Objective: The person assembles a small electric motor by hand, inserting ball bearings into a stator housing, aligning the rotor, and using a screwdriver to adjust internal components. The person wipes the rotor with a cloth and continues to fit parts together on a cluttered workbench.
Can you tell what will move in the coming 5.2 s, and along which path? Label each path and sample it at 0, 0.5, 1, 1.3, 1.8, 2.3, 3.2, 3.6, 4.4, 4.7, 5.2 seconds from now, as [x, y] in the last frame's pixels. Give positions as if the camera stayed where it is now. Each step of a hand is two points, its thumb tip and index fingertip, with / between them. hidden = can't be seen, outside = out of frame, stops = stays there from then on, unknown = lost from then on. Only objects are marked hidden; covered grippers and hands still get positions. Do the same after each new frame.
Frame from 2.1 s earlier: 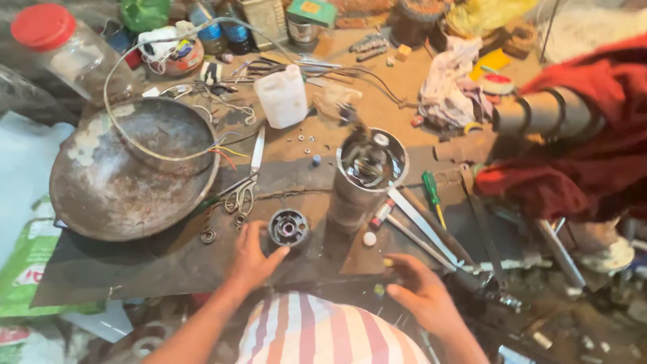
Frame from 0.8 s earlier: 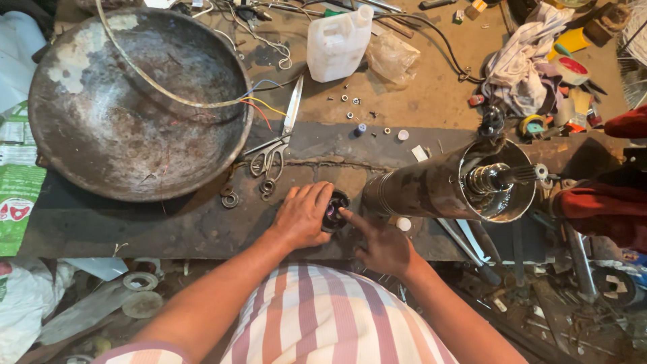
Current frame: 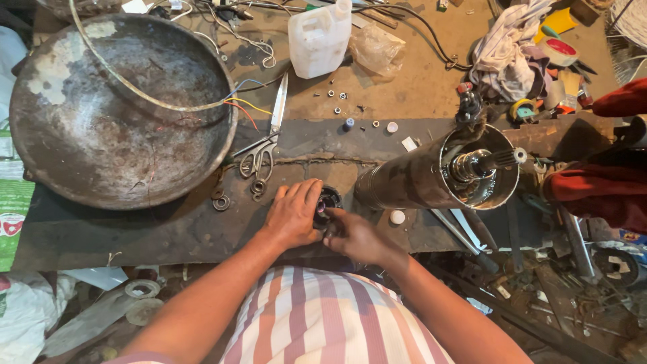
round black motor end cap: [325, 205] [324, 205] [321, 203] [314, 203] stops
left hand: [315, 228]/[318, 181] [322, 229]/[318, 181] [324, 224]/[315, 177] [314, 229]/[306, 177] [306, 200]/[310, 180] [324, 204]/[323, 195] [322, 191]/[320, 199] [321, 187]/[319, 195] [326, 205]/[325, 209] [314, 205]/[311, 206] [308, 197]/[301, 199]
right hand: [329, 242]/[325, 211] [329, 225]/[322, 210] [328, 225]/[319, 207] [327, 220]/[319, 204] [334, 227]/[325, 205] [340, 229]/[336, 205] [340, 239]/[335, 199] [345, 240]/[340, 198] [343, 240]/[340, 198] [344, 230]/[346, 194] [355, 240]/[360, 210]

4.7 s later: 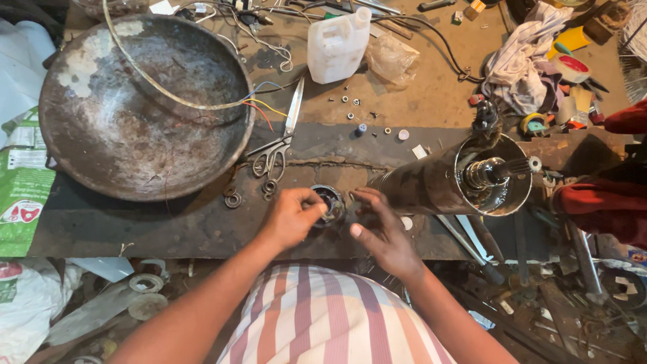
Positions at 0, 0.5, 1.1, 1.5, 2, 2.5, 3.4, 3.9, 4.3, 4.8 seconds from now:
left hand: [322, 206]/[320, 207] [316, 199]/[309, 200] [316, 202]/[308, 198] [316, 204]/[315, 198] [317, 213]/[322, 207] [304, 213]/[313, 203] [304, 221]/[313, 214] [301, 221]/[311, 214] [300, 219]/[315, 206] [302, 207]/[299, 194]
right hand: [352, 230]/[355, 196] [361, 242]/[367, 214] [358, 246]/[364, 217] [359, 249]/[366, 219] [358, 250]/[366, 220] [353, 248]/[359, 217] [334, 248]/[329, 206] [331, 247]/[326, 204] [337, 234]/[333, 208] [342, 238]/[339, 205]

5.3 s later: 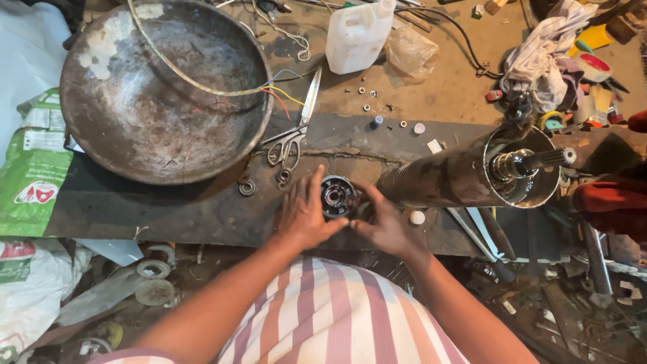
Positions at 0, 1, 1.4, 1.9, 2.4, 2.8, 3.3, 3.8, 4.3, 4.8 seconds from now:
round black motor end cap: [336, 196] [328, 202] [328, 201] [330, 199] [334, 198] [336, 199] [338, 197] [334, 213] stops
left hand: [343, 220]/[315, 164] [328, 198]/[329, 164] [327, 194]/[332, 172] [324, 203]/[322, 161] [337, 225]/[326, 164] [338, 226]/[324, 168] [351, 222]/[325, 169] [327, 244]/[339, 181] [338, 235]/[323, 185] [325, 210]/[323, 190]
right hand: [353, 224]/[354, 184] [377, 241]/[373, 209] [379, 243]/[375, 210] [375, 233]/[366, 201] [372, 216]/[348, 191] [380, 227]/[361, 200] [382, 222]/[365, 195] [379, 238]/[363, 207] [358, 239]/[332, 210] [359, 239]/[335, 209]

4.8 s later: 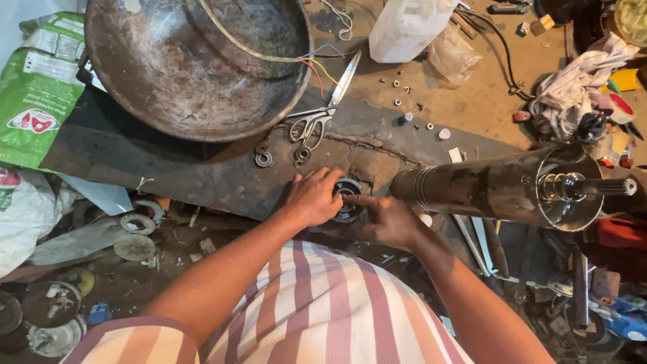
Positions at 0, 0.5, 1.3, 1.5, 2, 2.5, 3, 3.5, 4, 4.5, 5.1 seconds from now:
left hand: [338, 197]/[339, 177] [337, 198]/[338, 178] [339, 198]/[339, 177] [338, 197]/[338, 177] [336, 194]/[328, 168] [337, 132]/[358, 144] [378, 156]/[391, 148] [398, 192]/[404, 174] [478, 265]/[483, 236] [492, 269]/[494, 242] [341, 218]/[323, 183]
right hand: [369, 232]/[349, 198] [365, 234]/[352, 197] [364, 231]/[354, 198] [358, 224]/[357, 188] [386, 231]/[384, 200] [437, 270]/[428, 230] [536, 331]/[505, 261] [519, 314]/[503, 279] [562, 311]/[571, 292] [518, 300]/[523, 276] [426, 258]/[414, 224]

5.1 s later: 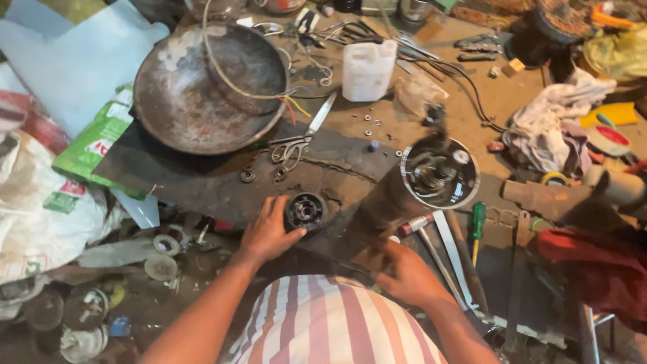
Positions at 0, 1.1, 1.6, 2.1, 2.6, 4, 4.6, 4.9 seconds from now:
left hand: [301, 229]/[287, 197] [301, 225]/[298, 195] [284, 219]/[284, 189] [291, 213]/[302, 186] [367, 213]/[417, 161] [295, 217]/[283, 180] [315, 236]/[292, 189] [309, 239]/[289, 187]
right hand: [381, 276]/[371, 241] [328, 251]/[312, 219] [322, 254]/[313, 221] [375, 267]/[367, 235] [430, 258]/[479, 207] [429, 282]/[450, 248] [457, 296]/[479, 261] [464, 301]/[487, 267]

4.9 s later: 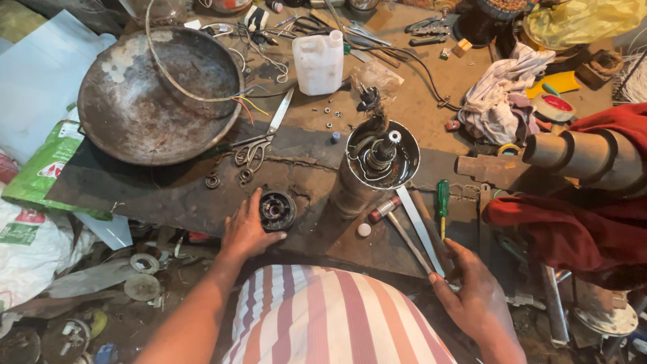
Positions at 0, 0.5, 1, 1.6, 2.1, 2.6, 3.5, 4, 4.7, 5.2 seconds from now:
round black motor end cap: [276, 210] [275, 211] [278, 207] [278, 204] [293, 190] [288, 196] [283, 194] stops
black motor cable connector: [368, 98] [368, 98] [368, 98] [368, 98] [368, 98] [368, 98] [357, 88] [360, 96] [353, 98] [354, 101]
left hand: [282, 237]/[257, 188] [284, 238]/[253, 190] [294, 224]/[265, 188] [283, 244]/[284, 166] [300, 215]/[290, 167] [296, 223]/[274, 168] [377, 103]/[367, 94] [367, 86]/[373, 95] [358, 83]/[366, 85] [285, 170]/[274, 161]
right hand: [433, 276]/[451, 240] [433, 283]/[450, 250] [425, 287]/[444, 251] [336, 269]/[354, 220] [373, 290]/[397, 251] [418, 250]/[436, 210] [410, 232]/[438, 185] [390, 110]/[396, 90] [364, 108]/[377, 95] [369, 113]/[372, 101]

